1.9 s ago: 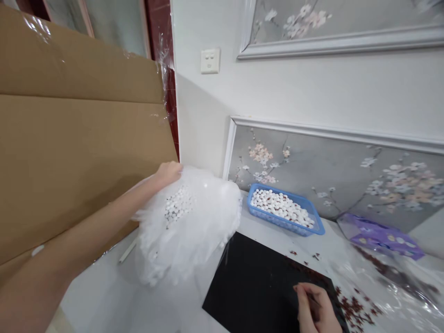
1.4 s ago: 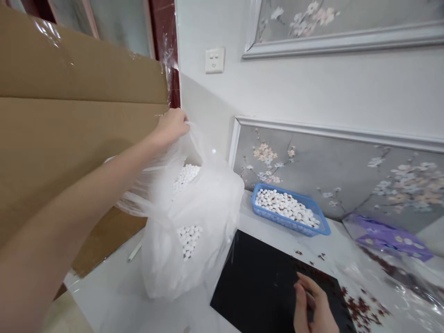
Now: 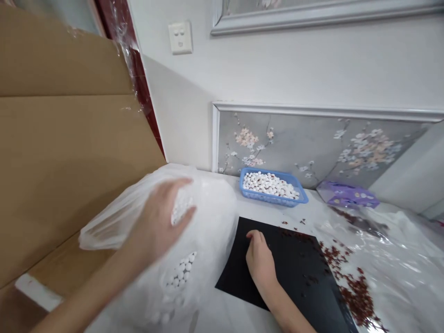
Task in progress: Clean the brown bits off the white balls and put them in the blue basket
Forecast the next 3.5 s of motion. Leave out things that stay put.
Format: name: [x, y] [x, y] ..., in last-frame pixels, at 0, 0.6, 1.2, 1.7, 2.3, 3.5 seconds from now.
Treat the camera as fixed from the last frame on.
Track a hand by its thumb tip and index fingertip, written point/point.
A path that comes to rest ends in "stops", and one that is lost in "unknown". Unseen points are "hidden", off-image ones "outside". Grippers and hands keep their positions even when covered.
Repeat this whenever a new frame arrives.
small white ball: hidden hidden [266, 262] [260, 257] [259, 254] hidden
left hand: [194, 209]/[194, 188] [279, 264]/[282, 268] [266, 256]/[269, 259] [258, 249]/[261, 255] [256, 248]/[257, 253] [250, 243]/[252, 255]
right hand: [255, 241]/[247, 239] [279, 249]/[283, 242] [274, 251]/[273, 244] [263, 253]/[261, 250] [265, 252]/[262, 250] [256, 255]/[253, 250]

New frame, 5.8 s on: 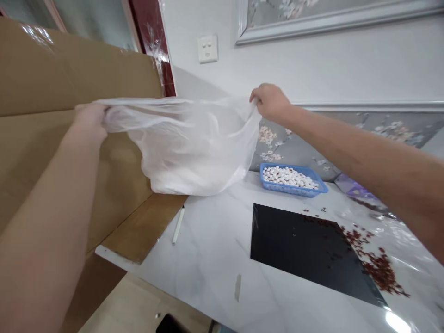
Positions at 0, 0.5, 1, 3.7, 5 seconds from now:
translucent white plastic bag of balls: [194, 146] [194, 138] [201, 129] [190, 190] [198, 193]
right hand: [259, 101]/[251, 101] [263, 68]/[263, 67] [265, 77]/[265, 69] [214, 174]/[210, 172] [267, 217]/[263, 213]

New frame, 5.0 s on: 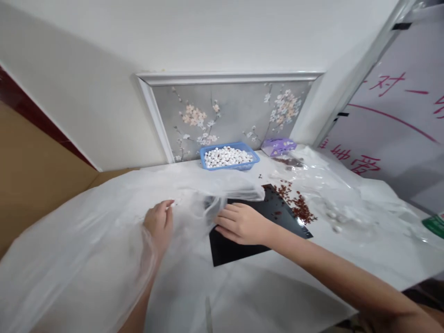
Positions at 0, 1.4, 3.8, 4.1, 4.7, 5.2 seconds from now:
translucent white plastic bag of balls: [111, 240] [118, 246] [135, 258] stops
small white ball: hidden hidden hidden [216, 195] [234, 222] [234, 221]
left hand: [171, 211]/[175, 205] [220, 229]/[220, 226] unknown
right hand: [219, 224]/[215, 219] [252, 199]/[249, 198] [196, 275]/[192, 276] [208, 302]/[205, 305] [241, 219]/[238, 219] [240, 216]/[237, 217]

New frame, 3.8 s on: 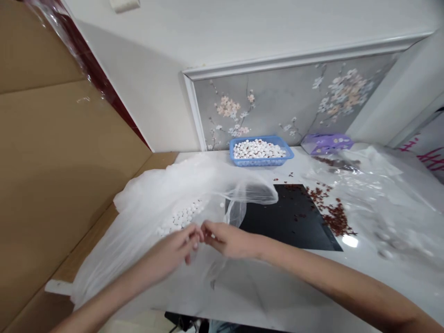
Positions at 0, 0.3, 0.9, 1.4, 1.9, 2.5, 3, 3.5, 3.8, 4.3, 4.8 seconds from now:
translucent white plastic bag of balls: [166, 222] [166, 222] [166, 222] [166, 222] [166, 222] [166, 222] [166, 222] [167, 209] stops
small white ball: hidden [233, 180] [247, 208] [248, 207] [247, 206] [246, 205] [245, 206] [249, 191] [263, 140] hidden hidden
small white ball: hidden hidden [228, 202] [228, 202] [228, 202] [228, 202] [228, 202] [228, 202] [228, 202] [228, 202] [245, 201]
right hand: [205, 237]/[203, 237] [212, 260]/[210, 261] [253, 206]/[251, 206] [253, 203]/[250, 204] [250, 207]/[249, 205] [247, 208]/[249, 208] [245, 209]/[249, 210] [252, 197]/[250, 193] [264, 141]/[264, 141] [271, 153]/[269, 152] [283, 193]/[280, 190]

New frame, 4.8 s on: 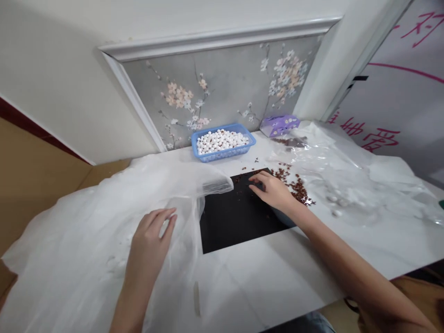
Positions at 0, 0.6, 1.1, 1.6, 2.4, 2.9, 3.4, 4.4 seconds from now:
small white ball: [215, 211] [233, 202] [232, 203] [231, 202] [233, 137] hidden hidden hidden
small white ball: [162, 222] [162, 222] [162, 222] [162, 222] [162, 222] [162, 222] [188, 199] [226, 200]
left hand: [180, 220]/[184, 211] [235, 205]/[231, 201] [231, 203]/[233, 204] [230, 204]/[232, 202] [226, 202]/[231, 199] [228, 205]/[233, 209] unknown
right hand: [253, 185]/[250, 182] [243, 191]/[240, 193] [237, 202]/[235, 203] [234, 206]/[232, 203] [235, 139]/[234, 137] [167, 207]/[171, 203] [191, 206]/[189, 200] [263, 182]/[260, 182]

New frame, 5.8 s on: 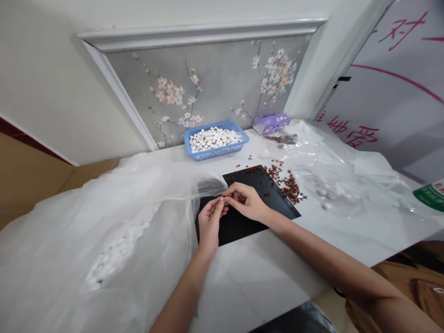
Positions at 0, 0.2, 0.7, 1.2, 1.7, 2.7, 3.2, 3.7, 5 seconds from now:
handful of white balls: hidden hidden hidden hidden hidden hidden [120, 230] [215, 155] [219, 167]
left hand: [223, 201]/[224, 197] [222, 201]/[223, 197] [223, 202]/[224, 198] [220, 201]/[221, 199] [216, 199]/[225, 200] [217, 202]/[224, 210] [221, 207]/[219, 204] [232, 208]/[239, 217] [230, 212]/[229, 209]
right hand: [226, 198]/[224, 197] [226, 201]/[224, 197] [225, 202]/[225, 203] [224, 203]/[221, 191] [222, 150]/[221, 145] unknown

